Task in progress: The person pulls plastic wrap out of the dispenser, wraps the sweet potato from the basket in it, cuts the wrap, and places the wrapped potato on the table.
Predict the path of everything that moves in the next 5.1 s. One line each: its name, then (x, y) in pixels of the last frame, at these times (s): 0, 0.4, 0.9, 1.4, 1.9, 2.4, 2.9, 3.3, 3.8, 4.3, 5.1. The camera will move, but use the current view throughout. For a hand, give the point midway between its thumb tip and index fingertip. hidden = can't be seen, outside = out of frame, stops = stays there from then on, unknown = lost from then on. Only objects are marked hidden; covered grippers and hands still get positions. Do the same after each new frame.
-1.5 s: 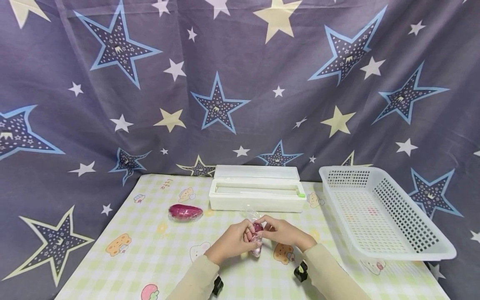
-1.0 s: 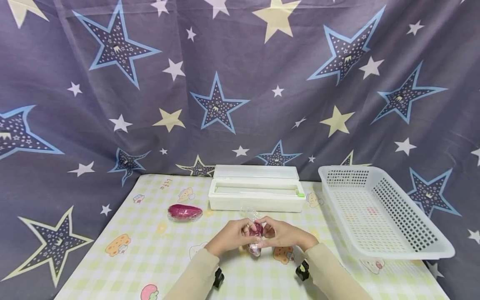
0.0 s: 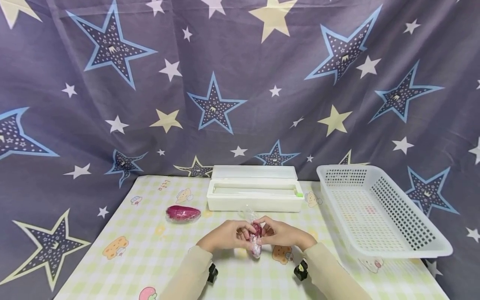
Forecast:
left hand: (249, 239) (247, 243) (248, 240) (249, 235) (245, 233) (249, 235) (251, 229) (250, 228) (252, 229) (254, 232) (249, 237)

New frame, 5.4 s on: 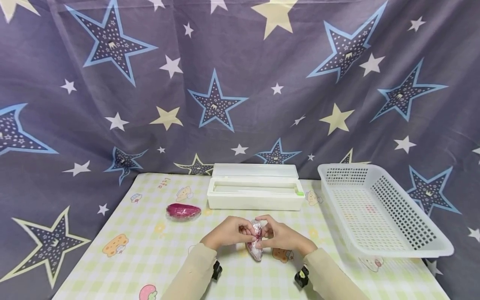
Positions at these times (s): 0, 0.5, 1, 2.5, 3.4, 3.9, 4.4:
purple sweet potato in plastic wrap: (255, 241) (255, 240) (255, 240) (251, 233) (250, 232) (254, 229) (256, 225)
left hand: (248, 237) (248, 238) (249, 238) (240, 228) (242, 225) (248, 224) (247, 218)
right hand: (250, 229) (251, 234) (253, 239) (250, 225) (250, 221) (256, 218) (252, 223)

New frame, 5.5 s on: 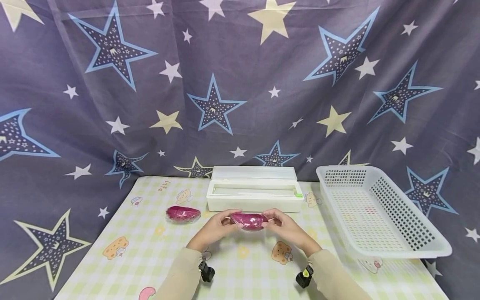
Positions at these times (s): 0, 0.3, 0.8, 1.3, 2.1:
purple sweet potato in plastic wrap: (249, 221) (242, 220) (222, 222) (201, 226) hidden
left hand: (236, 216) (227, 215) (206, 217) (183, 219) unknown
right hand: (256, 219) (250, 218) (230, 220) (209, 225) unknown

